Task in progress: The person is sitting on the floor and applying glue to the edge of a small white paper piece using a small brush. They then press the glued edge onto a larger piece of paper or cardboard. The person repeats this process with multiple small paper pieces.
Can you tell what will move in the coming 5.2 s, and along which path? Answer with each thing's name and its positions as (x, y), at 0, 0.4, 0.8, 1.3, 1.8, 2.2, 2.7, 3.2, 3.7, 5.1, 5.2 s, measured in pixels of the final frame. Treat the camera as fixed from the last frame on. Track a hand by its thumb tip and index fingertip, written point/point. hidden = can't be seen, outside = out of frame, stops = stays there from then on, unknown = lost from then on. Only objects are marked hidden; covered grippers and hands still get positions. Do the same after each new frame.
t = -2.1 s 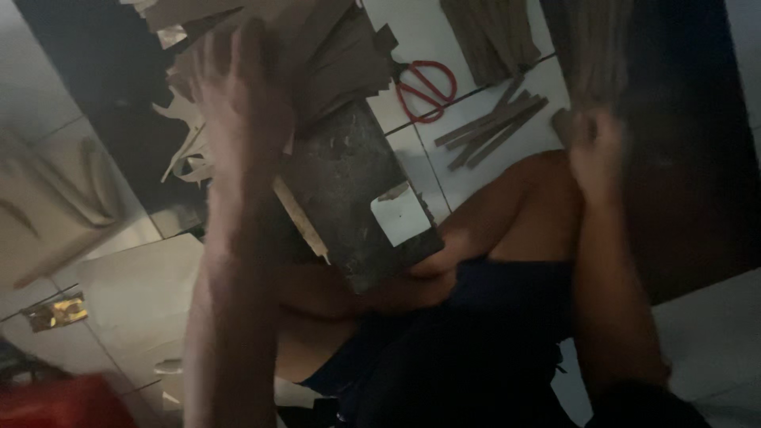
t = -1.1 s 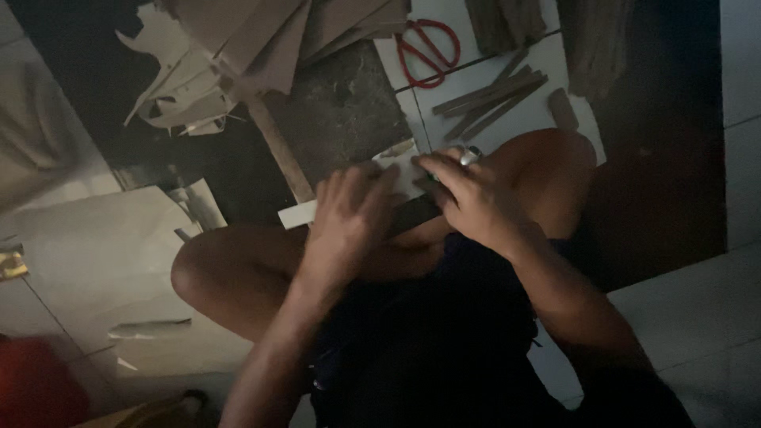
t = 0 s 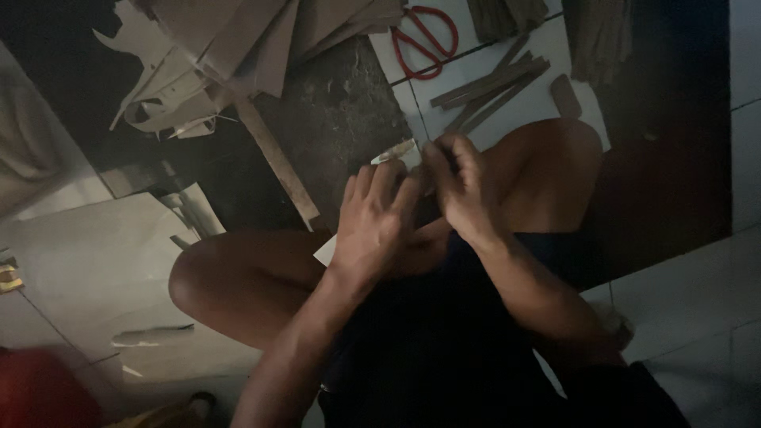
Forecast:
brown strip with white backing: (333, 247) (419, 176) (419, 179) (426, 175) (428, 168) (430, 171) (447, 157) (469, 215) (385, 201) (310, 247) (320, 249)
left hand: (414, 200)/(419, 172) (411, 207)/(414, 181) (405, 206)/(419, 181) (409, 208)/(425, 184) (411, 206)/(426, 185) (419, 200)/(426, 183) (416, 214)/(434, 185) (408, 166)/(425, 158) (360, 219)/(378, 176) (398, 229)/(407, 194) (409, 229)/(415, 191)
right hand: (430, 153)/(427, 156) (437, 147)/(436, 160) (442, 139)/(439, 152) (442, 126)/(443, 138) (438, 117)/(441, 129) (437, 115)/(440, 128) (464, 104)/(464, 108) (509, 237)/(519, 222) (425, 193)/(417, 174) (433, 179)/(428, 174) (426, 176)/(426, 179)

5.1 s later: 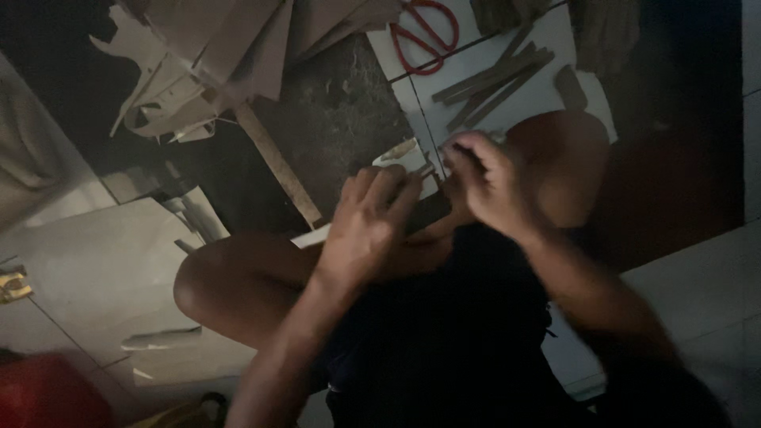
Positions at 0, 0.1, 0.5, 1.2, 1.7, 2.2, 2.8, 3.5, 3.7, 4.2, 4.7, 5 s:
brown strip with white backing: (321, 234) (331, 236) (422, 178) (427, 175) (431, 174) (435, 169) (435, 169) (433, 163) (433, 163) (431, 158) (452, 134) (525, 80)
left hand: (410, 211)/(418, 175) (421, 210)/(426, 170) (413, 209)/(427, 177) (408, 201)/(425, 175) (406, 200)/(427, 176) (409, 197)/(428, 175) (412, 197)/(432, 172) (411, 198)/(430, 174) (414, 200)/(434, 174) (423, 196)/(437, 176) (440, 197)/(454, 176) (419, 194)/(423, 183)
right hand: (444, 157)/(438, 152) (436, 155)/(436, 157) (441, 146)/(438, 160) (445, 129)/(440, 139) (442, 120)/(444, 136) (442, 114)/(443, 131) (433, 112)/(438, 128) (426, 107)/(433, 122) (427, 104)/(434, 120) (426, 100)/(432, 114) (473, 65)/(475, 76) (560, 31)/(552, 39)

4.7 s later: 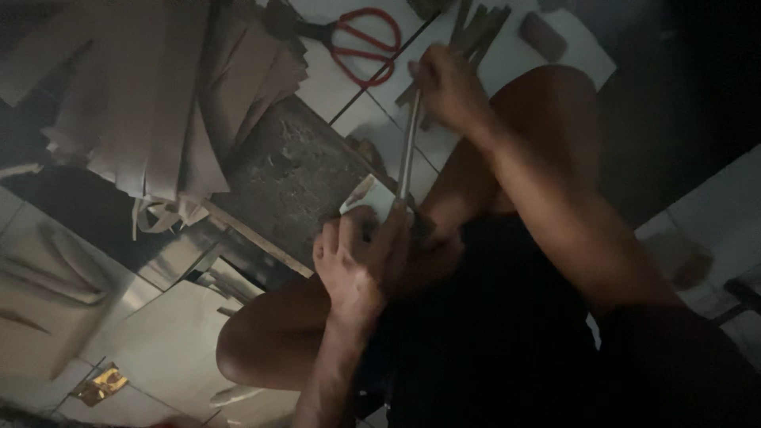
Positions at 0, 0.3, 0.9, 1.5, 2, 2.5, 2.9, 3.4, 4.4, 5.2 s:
brown strip with white backing: (409, 145) (465, 66) (463, 70) (447, 50) (450, 60) hidden hidden hidden hidden hidden
brown strip with white backing: hidden hidden (190, 68) (195, 55) (332, 205) (338, 253) (295, 291) (309, 300) (384, 206) (400, 183)
left hand: (397, 223)/(401, 203) (372, 230)/(373, 218) (192, 165)/(165, 128) (208, 156)/(189, 127) (297, 258)/(290, 236) (330, 271)/(320, 243) (359, 252)/(354, 231) (367, 251)/(372, 226) (378, 242)/(375, 218) (378, 239)/(380, 215)
right hand: (413, 67)/(422, 74) (480, 7)/(479, 15) (498, 21)/(499, 15) (497, 12)/(498, 14) (490, 5)/outside (386, 217)/(370, 202) (395, 209)/(373, 209) (397, 208)/(387, 202) (397, 153)/(400, 155) (405, 115)/(413, 120)

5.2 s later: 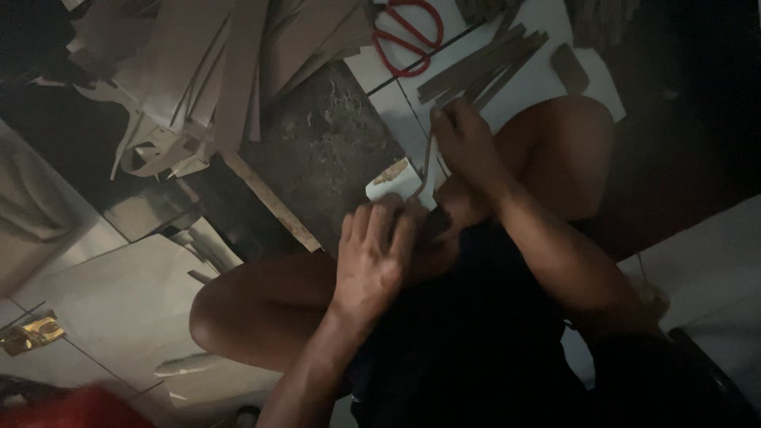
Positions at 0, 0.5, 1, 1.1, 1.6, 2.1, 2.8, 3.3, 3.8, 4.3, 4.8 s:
brown strip with white backing: (426, 178) (431, 166) (459, 143) (486, 139) (421, 252) (323, 268) (320, 272) (323, 289) (415, 232) (421, 221) (425, 215)
left hand: (402, 228)/(412, 203) (406, 228)/(416, 206) (415, 248)/(428, 215) (416, 254)/(430, 223) (405, 250)/(406, 213) (394, 266)/(402, 241) (399, 246)/(399, 233) (399, 262)/(411, 242) (404, 256)/(417, 238) (400, 254)/(417, 234) (400, 249)/(415, 230)
right hand: (438, 114)/(441, 122) (439, 101)/(442, 104) (494, 55)/(496, 44) (550, 43)/(549, 39) (458, 341)/(448, 314) (442, 226)/(427, 217) (439, 224)/(422, 219) (448, 221)/(434, 212) (429, 196)/(428, 205) (433, 182)/(430, 191) (430, 170)/(431, 180)

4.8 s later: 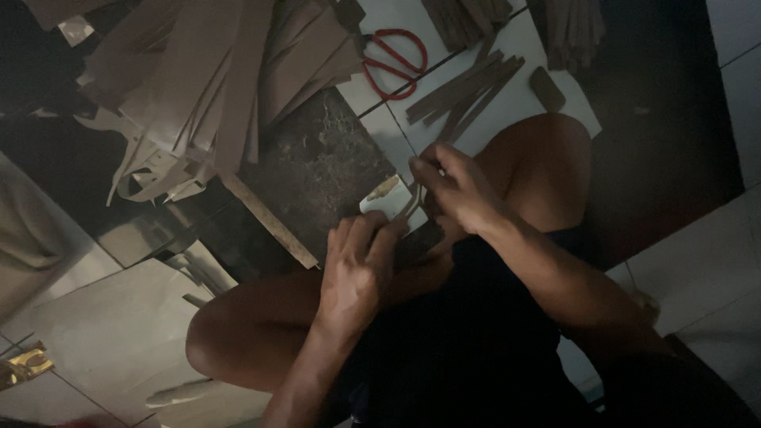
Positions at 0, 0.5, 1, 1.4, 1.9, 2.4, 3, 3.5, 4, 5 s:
brown strip with white backing: (411, 207) (414, 203) (415, 198) (414, 195) (413, 189) (410, 185) (433, 153) (483, 110) (530, 169) hidden
brown strip with white backing: hidden hidden hidden hidden hidden hidden hidden (252, 108) (349, 119) (318, 323)
left hand: (387, 240)/(402, 219) (389, 238)/(401, 219) (391, 239)/(402, 220) (392, 237)/(403, 218) (390, 238)/(403, 218) (395, 237)/(408, 215) (402, 245)/(417, 213) (410, 247)/(418, 231) (331, 149)/(317, 110) (397, 265)/(393, 238)
right hand: (414, 163)/(416, 174) (410, 154)/(417, 166) (404, 143)/(412, 156) (402, 137)/(411, 153) (401, 130)/(409, 139) (397, 129)/(405, 134) (454, 78)/(455, 78) (524, 63)/(525, 53) (595, 133)/(595, 125) (431, 237)/(417, 217)

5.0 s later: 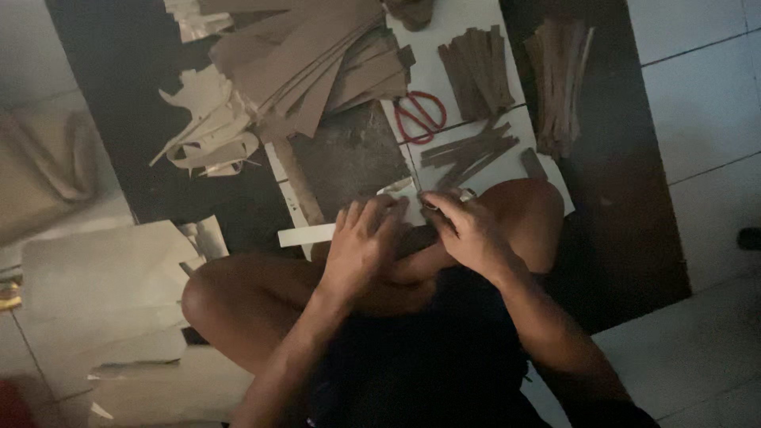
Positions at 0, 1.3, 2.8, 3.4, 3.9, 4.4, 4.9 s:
brown strip with white backing: (327, 232) (337, 252) (428, 185) (429, 184) (454, 169) (413, 193) (328, 244)
left hand: (396, 230)/(401, 201) (413, 243)/(412, 207) (401, 225)/(414, 206) (402, 226)/(411, 213) (411, 235)/(420, 204) (406, 202)/(409, 190) (389, 246)/(394, 218)
right hand: (431, 213)/(424, 192) (420, 193)/(417, 196) (424, 170)/(426, 183) (423, 165)/(425, 170) (483, 135)/(488, 136) (443, 309)/(438, 292) (416, 228)/(410, 213)

